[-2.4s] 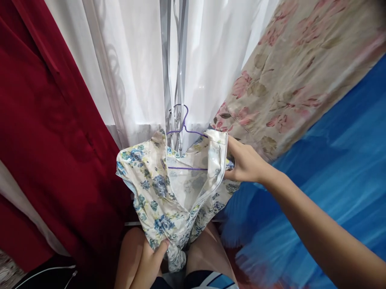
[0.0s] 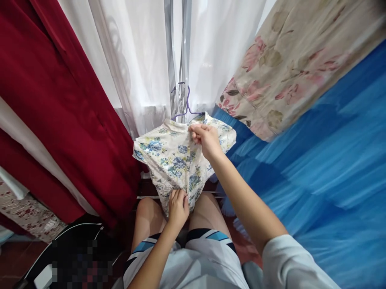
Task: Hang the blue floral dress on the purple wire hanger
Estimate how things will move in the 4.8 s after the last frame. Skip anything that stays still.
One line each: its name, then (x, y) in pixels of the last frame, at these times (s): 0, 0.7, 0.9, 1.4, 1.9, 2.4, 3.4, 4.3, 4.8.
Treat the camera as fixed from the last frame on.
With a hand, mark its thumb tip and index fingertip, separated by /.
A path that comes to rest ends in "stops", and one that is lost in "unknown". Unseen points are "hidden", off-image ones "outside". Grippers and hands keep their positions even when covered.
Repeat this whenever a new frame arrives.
blue floral dress: (180, 165) (186, 157) (181, 152) (198, 166) (191, 196) (189, 200) (181, 165) (198, 170) (188, 165)
left hand: (187, 199)/(188, 202) (185, 127)/(186, 130) (138, 122)/(139, 122) (168, 158)/(169, 160) (195, 178)/(199, 179) (179, 197)/(174, 201) (154, 129)/(150, 133) (161, 127)/(162, 125) (144, 136)/(141, 130)
right hand: (191, 129)/(192, 135) (191, 137)/(195, 143) (191, 149)/(194, 154) (216, 170)/(220, 177) (187, 205)/(184, 195) (202, 181)/(202, 189) (211, 137)/(217, 146) unknown

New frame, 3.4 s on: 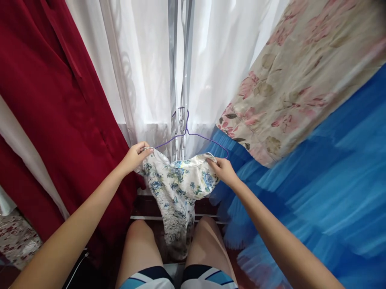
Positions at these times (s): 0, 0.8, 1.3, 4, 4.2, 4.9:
blue floral dress: (178, 189) (195, 196) (186, 188) (165, 194) (162, 194) (169, 188)
purple wire hanger: (187, 144) (186, 146) (184, 144) (176, 146) stops
left hand: (153, 150)/(149, 153) (159, 148)/(161, 146) (143, 156)/(140, 149) unknown

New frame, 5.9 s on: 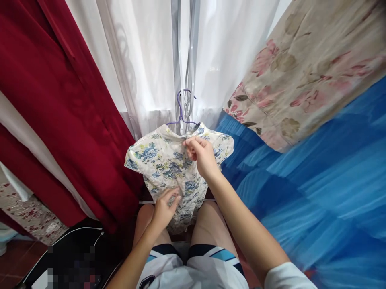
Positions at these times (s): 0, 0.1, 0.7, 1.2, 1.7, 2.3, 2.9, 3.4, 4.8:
blue floral dress: (178, 173) (181, 174) (178, 162) (196, 186) (207, 213) (190, 176) (188, 167) (187, 170) (177, 162)
purple wire hanger: (182, 125) (182, 125) (182, 125) (182, 125) (182, 125) (175, 132) (180, 128) (180, 127) (175, 125)
left hand: (178, 195)/(180, 189) (172, 177)/(172, 165) (131, 128)/(136, 132) (180, 171)/(181, 173) (199, 209)/(200, 199) (149, 177)/(149, 182) (143, 127)/(144, 128) (139, 134)/(140, 134) (125, 129)/(124, 127)
right hand: (187, 142)/(185, 146) (186, 145)/(185, 150) (188, 161)/(192, 168) (196, 195)/(196, 187) (216, 188)/(219, 191) (204, 135)/(199, 130) (209, 134)/(201, 129) (208, 136)/(199, 132) (198, 140)/(192, 138)

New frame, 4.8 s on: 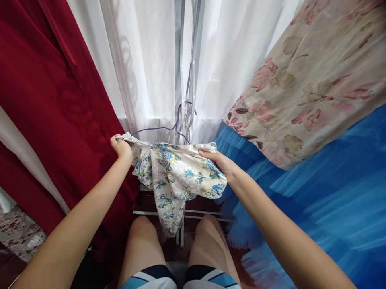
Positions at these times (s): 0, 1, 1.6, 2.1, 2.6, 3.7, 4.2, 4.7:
blue floral dress: (175, 175) (186, 189) (133, 237) (135, 249) (182, 191) (180, 199) (185, 193) (183, 184)
purple wire hanger: (174, 136) (179, 141) (111, 167) (173, 178) (203, 133) (194, 145) stops
left hand: (122, 137)/(121, 135) (159, 144)/(158, 139) (125, 134)/(133, 152) (230, 151)/(227, 152) (140, 172)/(153, 168) (151, 214)/(152, 207) (156, 216)/(158, 211) unknown
right hand: (198, 154)/(192, 151) (221, 167)/(209, 167) outside/(159, 229) (204, 195)/(213, 161) (226, 160)/(235, 132) (180, 217)/(183, 225) (181, 219)/(184, 224) (181, 215)/(184, 224)

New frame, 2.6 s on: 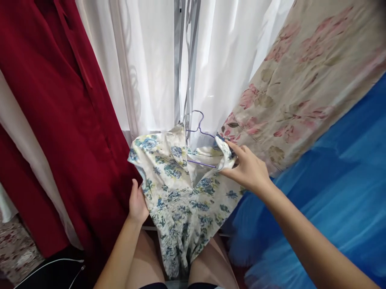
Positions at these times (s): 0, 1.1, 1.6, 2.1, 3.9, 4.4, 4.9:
blue floral dress: (181, 197) (180, 205) (184, 199) (183, 191) (184, 176) (205, 191) (209, 226)
purple wire hanger: (199, 144) (192, 154) stops
left hand: (143, 179)/(155, 176) (153, 220)/(153, 214) (157, 222)/(159, 217) unknown
right hand: (220, 168)/(226, 144) (179, 223)/(182, 231) (181, 225)/(183, 230) (181, 222)/(184, 230) (194, 177)/(196, 186) (214, 207)/(216, 217) unknown

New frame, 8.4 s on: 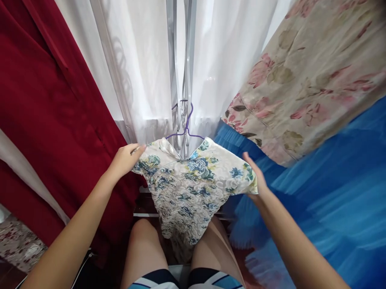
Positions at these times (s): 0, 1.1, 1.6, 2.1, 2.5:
blue floral dress: (187, 185) hidden hidden (168, 195) (171, 191)
purple wire hanger: (186, 140) hidden hidden (177, 146) (177, 146)

